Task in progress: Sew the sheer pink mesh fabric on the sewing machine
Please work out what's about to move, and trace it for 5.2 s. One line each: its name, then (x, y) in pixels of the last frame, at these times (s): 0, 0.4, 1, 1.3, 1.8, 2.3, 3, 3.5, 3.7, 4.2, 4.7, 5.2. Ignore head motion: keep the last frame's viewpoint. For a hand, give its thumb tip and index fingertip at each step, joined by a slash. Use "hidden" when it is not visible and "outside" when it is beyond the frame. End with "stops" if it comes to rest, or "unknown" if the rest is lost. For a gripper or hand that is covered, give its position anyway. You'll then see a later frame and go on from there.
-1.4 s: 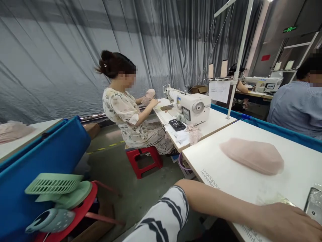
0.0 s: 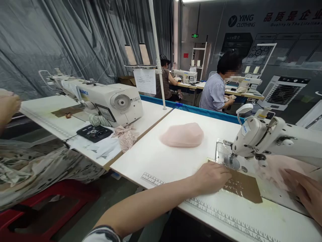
sheer pink mesh fabric piece: (284, 171) (284, 171) (284, 171) (284, 171) (284, 171) (284, 171) (297, 174) (285, 186) outside outside (239, 223) (239, 200)
left hand: (229, 179)/(232, 177) (229, 179)/(232, 177) (229, 175)/(231, 175) (229, 173)/(229, 175) (228, 175)/(231, 176) (276, 188)/(283, 178) (286, 190)/(280, 177) (280, 189)/(280, 174) (286, 189)/(283, 177) (309, 219)/(286, 227) (248, 202)/(240, 194) (239, 183)/(231, 185)

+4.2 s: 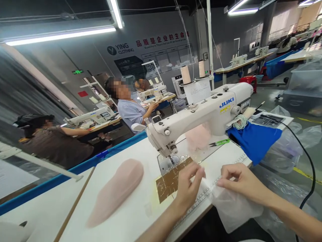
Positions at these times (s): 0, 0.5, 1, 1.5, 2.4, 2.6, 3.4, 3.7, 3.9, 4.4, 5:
sheer pink mesh fabric piece: (232, 205) (194, 209) (188, 192) (195, 201) (191, 189) (191, 192) (196, 196) (196, 200) (197, 198) (198, 205) (193, 198)
left hand: (202, 168)/(204, 181) (183, 192)/(182, 189) (170, 188)/(170, 193) (179, 188)/(179, 178) (171, 183)/(175, 184) (175, 178)/(175, 182) (175, 177)/(178, 178) (176, 176)/(178, 180) (176, 176)/(177, 181) (183, 181)/(182, 190) (179, 176)/(171, 185)
right hand: (214, 184)/(226, 189) (174, 185)/(175, 195) (174, 169)/(188, 176) (178, 171)/(188, 175) (179, 176)/(183, 172) (178, 176)/(183, 174) (182, 179)/(179, 172) (196, 182)/(201, 177) (201, 180)/(206, 174) (190, 182)/(184, 167) (176, 182)/(182, 179)

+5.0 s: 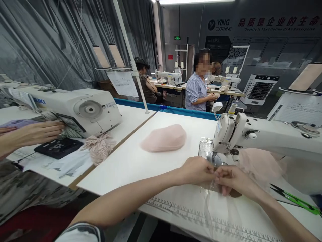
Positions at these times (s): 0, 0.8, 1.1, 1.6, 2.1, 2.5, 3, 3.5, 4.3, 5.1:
sheer pink mesh fabric piece: (214, 208) (211, 199) (212, 197) (214, 198) (211, 193) (214, 201) (209, 201) (211, 196) (209, 196) (206, 200)
left hand: (218, 179)/(206, 179) (219, 178)/(199, 168) (219, 177)/(211, 174) (209, 182)/(195, 176) (205, 176)/(211, 172) (224, 178)/(209, 172) (212, 172)/(214, 174) (211, 172)/(213, 173) (211, 173)/(213, 173) (215, 176)/(216, 176)
right hand: (212, 180)/(216, 182) (216, 174)/(217, 180) (216, 173)/(217, 179) (217, 173)/(218, 176) (217, 172)/(217, 177) (214, 174)/(216, 178) (216, 171)/(216, 175) (219, 173)/(217, 170) (219, 176)/(217, 174) (222, 184)/(217, 189)

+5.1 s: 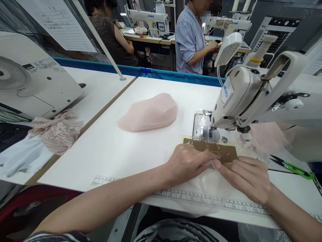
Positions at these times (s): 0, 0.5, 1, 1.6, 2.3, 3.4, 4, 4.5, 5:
sheer pink mesh fabric piece: (202, 187) (204, 191) (206, 199) (213, 171) (210, 168) (207, 166) (208, 166) (211, 165) (212, 159)
left hand: (215, 160)/(214, 159) (216, 162)/(213, 159) (219, 169)/(213, 171) (208, 153)/(211, 149) (213, 160)/(214, 148) (213, 154)/(214, 141) (213, 155)/(214, 141) (213, 152)/(214, 140) (200, 181)/(201, 174)
right hand: (221, 167)/(216, 173) (221, 170)/(218, 179) (223, 168)/(219, 171) (213, 143)/(212, 147) (225, 140)/(224, 135) (218, 147)/(217, 140) (219, 147)/(216, 142) (219, 145)/(217, 139) (227, 173)/(228, 179)

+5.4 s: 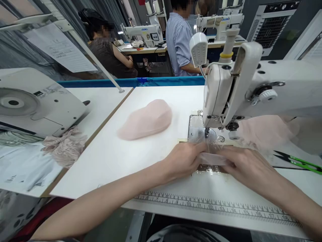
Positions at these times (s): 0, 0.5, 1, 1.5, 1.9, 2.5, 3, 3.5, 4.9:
sheer pink mesh fabric piece: (211, 156) (212, 144) (207, 157) (206, 153) (207, 151) (206, 146) (208, 152) (207, 150) (206, 139)
left hand: (197, 153)/(204, 157) (208, 147)/(197, 151) (206, 164)/(209, 160) (201, 167)/(210, 158) (200, 156)/(210, 149) (201, 149)/(209, 144) (201, 161)/(210, 154) (202, 155)/(210, 148) (201, 146)/(207, 142)
right hand: (220, 160)/(219, 163) (224, 141)/(216, 141) (223, 160)/(213, 162) (217, 160)/(211, 159) (220, 152)/(212, 153) (216, 150)/(211, 149) (214, 156)/(211, 159) (216, 152)/(212, 155) (216, 145)/(211, 144)

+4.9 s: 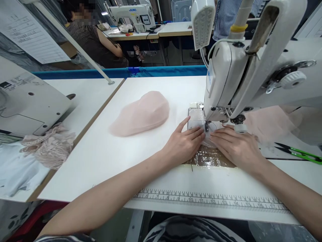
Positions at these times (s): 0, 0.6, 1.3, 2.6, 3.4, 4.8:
sheer pink mesh fabric piece: (207, 133) (207, 132) (207, 133) (210, 146) (211, 145) (208, 143)
left hand: (202, 141)/(207, 136) (202, 138)/(207, 133) (209, 149)/(205, 128) (208, 150)/(209, 138) (211, 152)/(209, 137) (204, 152)/(208, 143)
right hand: (218, 139)/(211, 138) (219, 137)/(212, 136) (221, 138)/(211, 134) (219, 143)/(211, 139) (219, 143)/(211, 132) (218, 152)/(210, 152)

